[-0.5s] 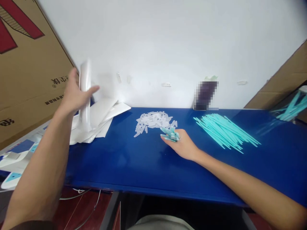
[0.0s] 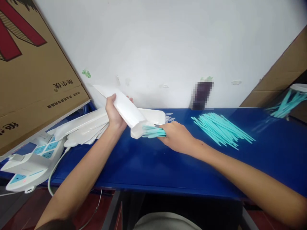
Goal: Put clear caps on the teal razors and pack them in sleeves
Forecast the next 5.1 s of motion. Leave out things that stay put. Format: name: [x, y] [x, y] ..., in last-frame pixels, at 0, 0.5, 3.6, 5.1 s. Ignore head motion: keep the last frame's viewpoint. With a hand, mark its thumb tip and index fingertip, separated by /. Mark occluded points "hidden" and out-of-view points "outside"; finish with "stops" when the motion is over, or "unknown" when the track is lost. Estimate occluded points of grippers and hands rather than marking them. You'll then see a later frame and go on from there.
bundle of teal razors: [159, 132] [168, 131] hidden hidden
white packaging sleeve: [123, 109] hidden [251, 126] [251, 126]
white packaging sleeve: [115, 119] [115, 119] [120, 111] [105, 115]
right hand: [160, 136]/[162, 139] [172, 132]/[173, 132] unknown

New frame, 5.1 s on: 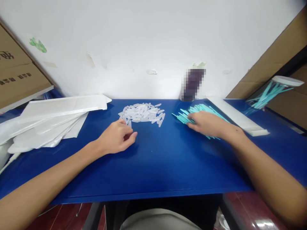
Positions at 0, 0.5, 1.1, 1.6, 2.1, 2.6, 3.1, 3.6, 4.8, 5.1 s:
bunch of teal razors: [192, 118] [157, 150] [157, 148] [159, 149] [160, 148] [159, 149] [159, 150] [160, 149] [163, 153] [163, 154]
left hand: [136, 133]/[123, 140] [138, 132]/[132, 141] [143, 148]/[150, 136] [144, 162]/[153, 140] [145, 162]/[155, 155] [141, 156]/[146, 154] [143, 163]/[153, 150] [142, 152]/[149, 138] [147, 159]/[154, 134] [146, 158]/[153, 133]
right hand: [188, 123]/[192, 125] [153, 154]/[157, 147] [160, 150]/[158, 145] [158, 160]/[152, 151] [161, 148]/[156, 147] [161, 148]/[153, 146] [160, 150]/[150, 146] [162, 141]/[156, 139] [160, 152]/[153, 138] [159, 149]/[153, 138]

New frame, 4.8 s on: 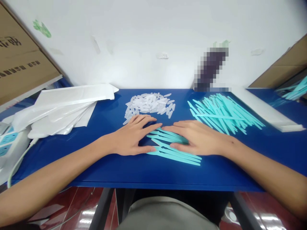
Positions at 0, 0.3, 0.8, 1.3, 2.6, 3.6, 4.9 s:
teal razor: hidden hidden hidden hidden [200, 116] [177, 130] [177, 132]
teal razor: hidden hidden hidden hidden hidden [199, 115] [187, 117]
left hand: [156, 151]/[163, 125] [155, 149]/[162, 125] [154, 141]/[161, 123] [153, 141]/[162, 123] [153, 138]/[162, 130] [153, 139]/[161, 118] [154, 146]/[165, 126]
right hand: [170, 144]/[162, 130] [169, 141]/[162, 129] [170, 141]/[162, 129] [170, 142]/[160, 130] [198, 115]/[200, 116] [172, 131]/[169, 128] [188, 120]/[186, 119]

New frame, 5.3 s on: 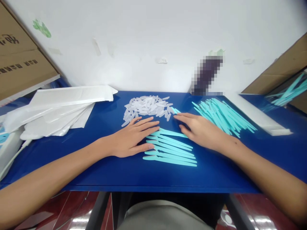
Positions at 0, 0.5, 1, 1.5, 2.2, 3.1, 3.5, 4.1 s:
teal razor: [185, 118] [186, 119] [188, 125] [174, 130] [173, 129] [173, 124] [172, 124] [167, 122]
teal razor: [189, 119] [189, 117] [191, 124] [174, 132] [173, 129] stops
clear razor cap: hidden hidden hidden hidden [131, 112] [145, 128] [144, 125] [149, 121]
left hand: [153, 148]/[161, 129] [152, 148]/[162, 129] [153, 147]/[161, 130] [151, 136]/[157, 128] [135, 118]/[136, 114] [142, 129]/[146, 127] [143, 125]/[141, 125] [148, 120]/[147, 122]
right hand: [180, 124]/[174, 117] [183, 120]/[175, 113] [195, 126]/[184, 125] [174, 129]/[168, 127] [174, 130]/[173, 132] [174, 124]/[176, 128] [172, 125]/[172, 127] [171, 124]/[169, 125]

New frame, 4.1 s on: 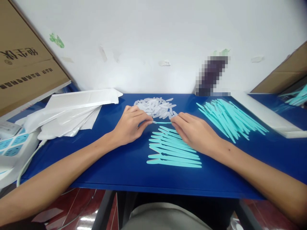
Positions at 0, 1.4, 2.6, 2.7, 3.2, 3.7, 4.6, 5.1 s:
teal razor: [171, 123] [181, 129] stops
teal razor: [177, 131] [181, 131] [183, 115] [183, 115] [181, 115] [181, 123] [181, 127] [181, 127]
clear razor cap: hidden [166, 120] [160, 113] [162, 113] [167, 114] [166, 123] [169, 121] [169, 121]
left hand: [152, 121]/[151, 123] [164, 121]/[171, 117] [164, 115]/[161, 112] [165, 116]/[163, 113] [169, 118]/[165, 115] [163, 122]/[155, 122] [151, 125]/[146, 127] [155, 126]/[153, 128]
right hand: [175, 125]/[173, 127] [182, 132]/[181, 134] [187, 117]/[183, 117] [187, 118]/[183, 118] [186, 117]/[183, 117] [182, 123]/[180, 124] [180, 134]/[178, 134] [183, 137]/[185, 138]

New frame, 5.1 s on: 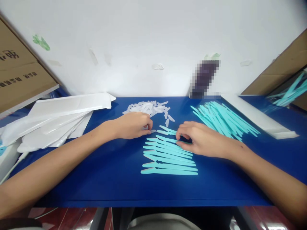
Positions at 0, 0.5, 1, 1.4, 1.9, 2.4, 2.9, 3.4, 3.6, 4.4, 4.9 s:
teal razor: [175, 142] [176, 141] [179, 135] [184, 122] [180, 119] [179, 131] [176, 133] stops
teal razor: hidden hidden [171, 145] [171, 145] [171, 145] [171, 145] [171, 145] [171, 145] [172, 144] [177, 131] [175, 128]
clear razor cap: [152, 132] [156, 118] [156, 118] [159, 117] [159, 116] [163, 130] hidden hidden hidden hidden hidden
clear razor cap: hidden hidden hidden hidden hidden hidden [155, 124] [149, 129] [153, 135] [152, 128] [154, 129]
left hand: [150, 132]/[148, 133] [154, 121]/[159, 120] [160, 120]/[158, 119] [159, 122]/[158, 118] [158, 119]/[157, 117] [165, 128]/[172, 124] [148, 122]/[159, 126] [147, 130]/[152, 129] [149, 134]/[156, 133] [150, 131]/[153, 129] [151, 132]/[152, 131]
right hand: [179, 142]/[181, 143] [179, 143]/[179, 145] [183, 139]/[185, 141] [184, 123]/[183, 125] [186, 122]/[183, 123] [181, 130]/[175, 130] [178, 136]/[182, 139] [173, 146]/[175, 147] [175, 145]/[175, 146] [182, 133]/[180, 135] [182, 129]/[181, 132]

